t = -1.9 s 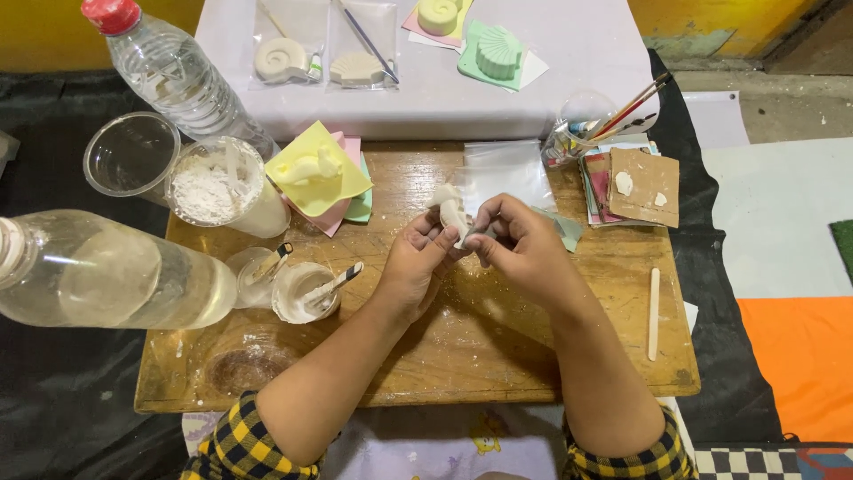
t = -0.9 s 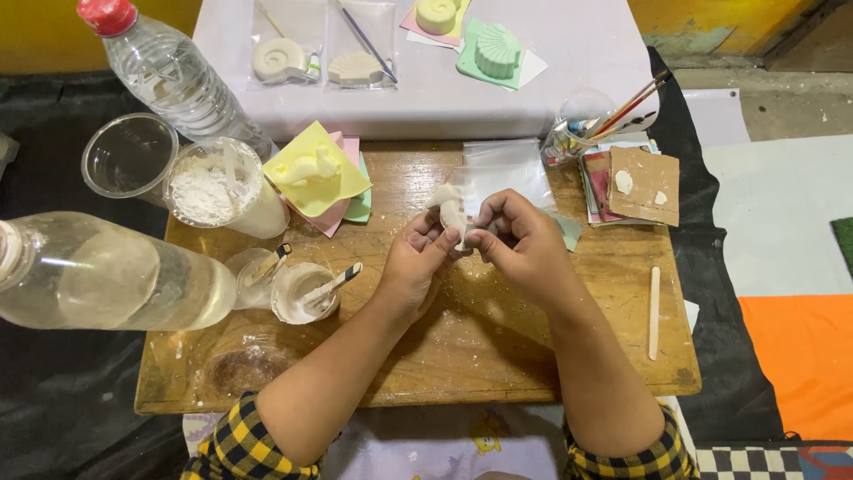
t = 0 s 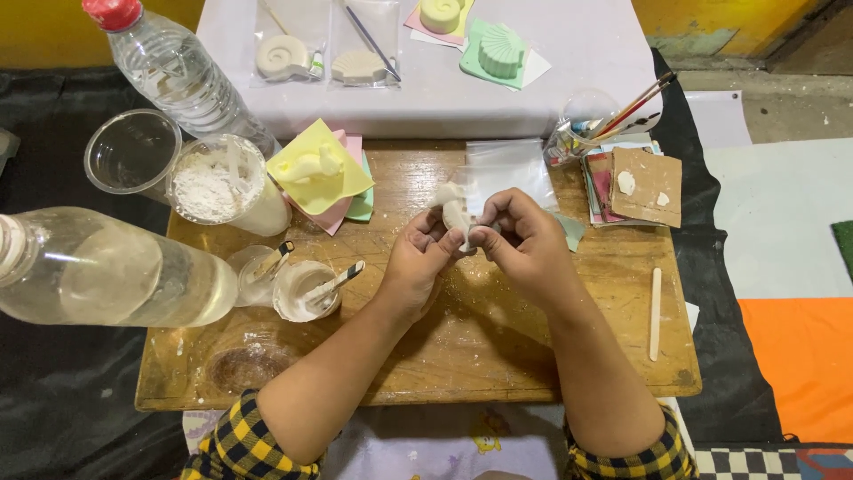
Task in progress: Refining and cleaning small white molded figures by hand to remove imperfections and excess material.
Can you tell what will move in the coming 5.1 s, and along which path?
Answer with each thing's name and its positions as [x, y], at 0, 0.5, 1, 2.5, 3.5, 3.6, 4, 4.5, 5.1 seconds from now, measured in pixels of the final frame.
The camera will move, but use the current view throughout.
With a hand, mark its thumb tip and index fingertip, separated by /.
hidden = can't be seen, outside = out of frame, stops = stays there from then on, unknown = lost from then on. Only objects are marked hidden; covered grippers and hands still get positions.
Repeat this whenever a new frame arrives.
white molded seahorse figure: [454, 215] [451, 212] [440, 208] [518, 202] [494, 243] [499, 248] [488, 251] [492, 241] [474, 232]
left hand: [459, 231]/[456, 206] [452, 225]/[453, 203] [436, 220]/[444, 195] [457, 236]/[463, 232] [455, 248]/[465, 249] [472, 278]/[471, 260] [473, 278]/[463, 259] [461, 236]/[467, 243] [461, 254]/[460, 239]
right hand: [472, 227]/[480, 221] [480, 235]/[487, 229] [493, 225]/[493, 220] [526, 201]/[521, 179] [498, 257]/[497, 208] [499, 272]/[499, 215] [486, 275]/[492, 227] [494, 255]/[497, 212] [467, 247]/[471, 214]

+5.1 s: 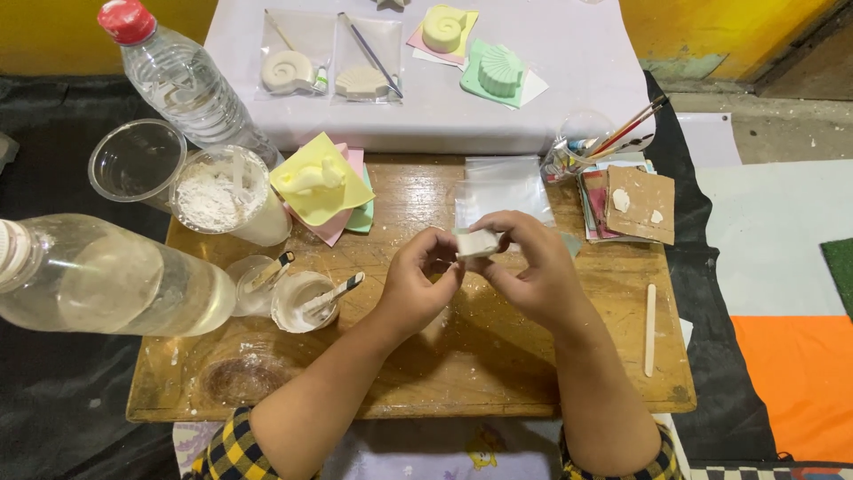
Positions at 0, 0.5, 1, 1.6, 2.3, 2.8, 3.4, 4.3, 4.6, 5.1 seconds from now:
white molded seahorse figure: [476, 245] [464, 258] [499, 239] [491, 242] [480, 252] [488, 260] [482, 245] [468, 238] [468, 241] [446, 227]
left hand: [463, 266]/[462, 252] [461, 258]/[455, 250] [447, 244]/[452, 264] [473, 286]/[470, 281] [464, 277]/[448, 257] [469, 278]/[470, 261] [443, 233]/[456, 250] [473, 255]/[462, 233] [474, 255]/[461, 235] [447, 235]/[437, 214]
right hand: [470, 260]/[474, 227] [461, 270]/[459, 244] [494, 251]/[502, 215] [486, 259]/[487, 223] [474, 265]/[482, 239] [480, 270]/[486, 242] [479, 253]/[480, 223] [478, 241]/[489, 213] [524, 208]/[514, 219] [495, 252]/[490, 264]

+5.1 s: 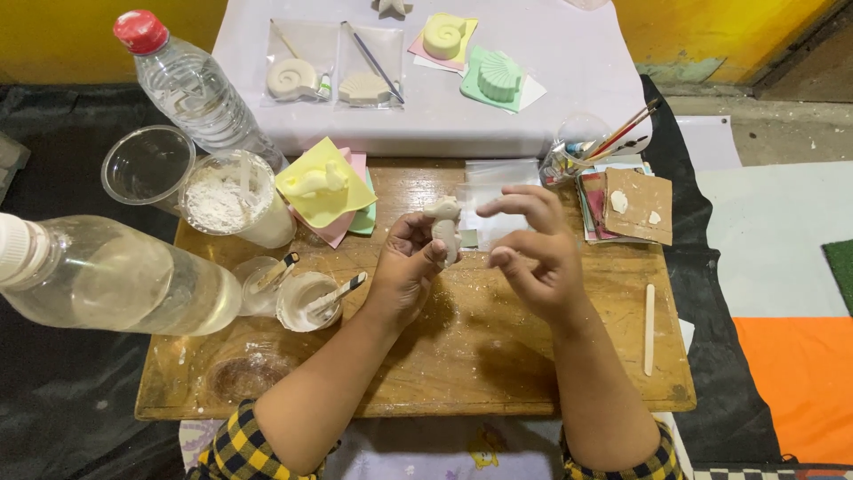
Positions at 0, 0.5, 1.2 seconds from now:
white molded seahorse figure: [445, 229] [444, 221] [483, 238]
left hand: [446, 237]/[436, 216] [444, 235]/[437, 215] [471, 255]/[464, 241]
right hand: [493, 253]/[488, 265] [468, 249]/[473, 241] [483, 240]/[482, 225]

